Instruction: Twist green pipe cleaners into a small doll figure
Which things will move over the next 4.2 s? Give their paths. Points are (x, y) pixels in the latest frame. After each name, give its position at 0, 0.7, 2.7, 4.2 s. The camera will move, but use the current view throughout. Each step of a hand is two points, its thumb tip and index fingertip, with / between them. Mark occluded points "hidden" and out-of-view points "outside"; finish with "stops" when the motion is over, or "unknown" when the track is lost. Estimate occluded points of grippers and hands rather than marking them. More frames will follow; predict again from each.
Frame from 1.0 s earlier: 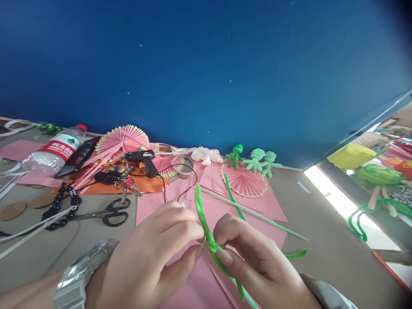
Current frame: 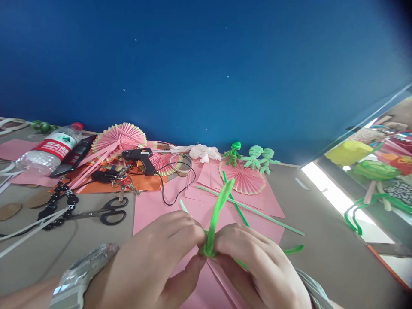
bunch of green pipe cleaners twisted together: (210, 240) (212, 237) (184, 218) (201, 248)
pale green pipe cleaner: (184, 208) (184, 208) outside (208, 212)
left hand: (197, 253)/(209, 251) (193, 246)/(202, 247) (174, 195)/(177, 211) (202, 233)/(198, 257)
right hand: (221, 252)/(210, 249) (229, 239)/(216, 240) (207, 307)/outside (213, 249)/(213, 263)

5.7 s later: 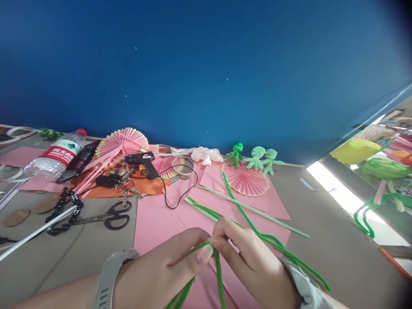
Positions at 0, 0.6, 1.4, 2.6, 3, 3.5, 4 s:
bunch of green pipe cleaners twisted together: (207, 256) (203, 250) (205, 255) (199, 245) (200, 241) (200, 240) (198, 238)
left hand: (209, 252)/(216, 263) (209, 257)/(211, 264) (207, 259)/(212, 270) (195, 230)/(197, 243) (194, 233)/(197, 238) (190, 232)/(195, 231) (199, 234)/(200, 237)
right hand: (213, 234)/(221, 254) (219, 228)/(224, 246) (217, 266)/(215, 257) (200, 225)/(201, 234) (201, 221)/(202, 232) (200, 225)/(204, 234) (202, 226)/(203, 231)

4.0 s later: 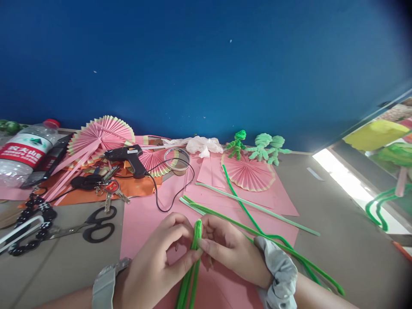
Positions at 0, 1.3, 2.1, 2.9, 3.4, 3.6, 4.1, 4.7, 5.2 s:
bunch of green pipe cleaners twisted together: (194, 253) (198, 254) (208, 284) (187, 275) (189, 276) (211, 274) (209, 272) (205, 270) (208, 272)
left hand: (197, 247)/(198, 250) (189, 251)/(194, 255) (179, 269)/(168, 285) (186, 247)/(181, 265) (186, 253)/(184, 274) (192, 262)/(197, 273) (196, 270)/(197, 289) (192, 248)/(191, 276) (191, 256)/(195, 267)
right hand: (200, 239)/(201, 241) (204, 245)/(202, 240) (205, 292)/outside (202, 274)/(208, 293) (206, 265)/(200, 275) (217, 253)/(211, 252) (221, 254)/(209, 248) (208, 250)/(200, 244) (200, 253)/(207, 251)

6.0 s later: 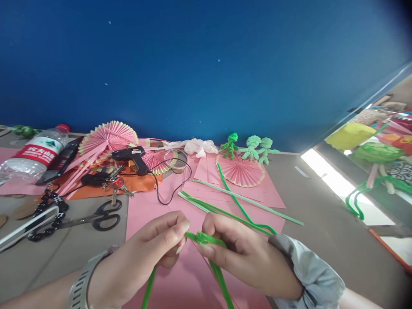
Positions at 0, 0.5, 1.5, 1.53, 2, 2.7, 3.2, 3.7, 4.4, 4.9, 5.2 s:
bunch of green pipe cleaners twisted together: (208, 246) (201, 250) (199, 250) (199, 249) (200, 238) (194, 240) (199, 239) (195, 238) (196, 244) (192, 245) (197, 245)
left hand: (184, 223)/(174, 246) (183, 236)/(193, 236) (174, 222)/(183, 220) (174, 220)/(182, 218) (171, 212)/(178, 213) (175, 219)/(187, 205) (182, 225)/(189, 221) (182, 219)/(184, 228) (187, 227)/(185, 240) stops
right hand: (200, 244)/(215, 249) (194, 235)/(201, 246) (198, 228)/(204, 250) (198, 227)/(203, 250) (199, 211)/(202, 228) (194, 217)/(192, 231) (200, 220)/(196, 218) (199, 221)/(195, 226) (199, 230)/(195, 233) (202, 230)/(196, 236) (204, 230)/(194, 233)

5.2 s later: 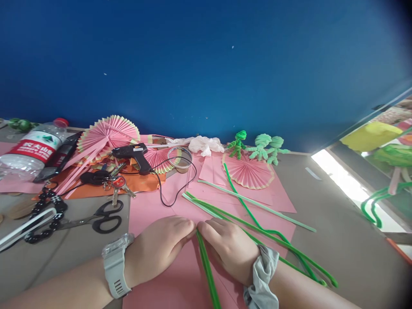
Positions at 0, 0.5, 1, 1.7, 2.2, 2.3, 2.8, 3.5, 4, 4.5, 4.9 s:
bunch of green pipe cleaners twisted together: (203, 251) (200, 250) (203, 259) (196, 258) (197, 251) (198, 253) (196, 252) (196, 251) (205, 261) (205, 245) (204, 243)
left hand: (190, 232)/(191, 244) (188, 230)/(194, 239) (194, 236)/(188, 251) (191, 238)/(191, 252) (187, 233)/(192, 242) (187, 234)/(192, 243) (188, 234)/(193, 242) (192, 231)/(192, 241) (201, 248)/(189, 246) (195, 232)/(198, 222) (188, 223)/(199, 217)
right hand: (210, 235)/(200, 238) (210, 236)/(204, 240) (211, 242)/(208, 251) (210, 243)/(212, 255) (208, 236)/(206, 242) (209, 237)/(206, 244) (207, 238)/(201, 242) (209, 237)/(207, 245) (207, 244)/(207, 254) (208, 224)/(202, 226) (211, 222)/(201, 214)

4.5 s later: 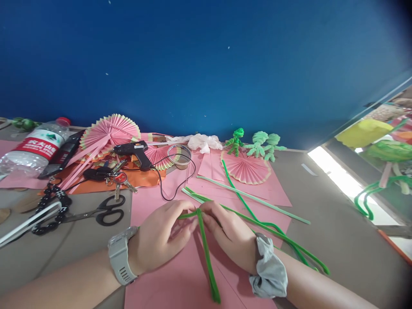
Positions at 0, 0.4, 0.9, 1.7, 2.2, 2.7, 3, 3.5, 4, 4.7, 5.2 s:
bunch of green pipe cleaners twisted together: (203, 236) (203, 235) (200, 237) (211, 223) (198, 231) (197, 237) (194, 246) (185, 236) (189, 237) (191, 231) (192, 228)
left hand: (194, 224)/(197, 215) (188, 216)/(198, 211) (189, 216)/(197, 213) (184, 211)/(195, 211) (189, 216)/(197, 224) (194, 219)/(210, 224) (194, 215)/(209, 247) (198, 218)/(199, 234) (195, 218)/(203, 236) (194, 214)/(201, 235) (190, 212)/(195, 221)
right hand: (207, 217)/(201, 219) (209, 216)/(200, 208) (209, 216)/(201, 216) (209, 204)/(207, 207) (203, 211)/(203, 217) (207, 210)/(208, 220) (205, 218)/(199, 221) (203, 213)/(204, 221) (201, 217)/(201, 218) (205, 213)/(198, 206) (203, 219)/(195, 208)

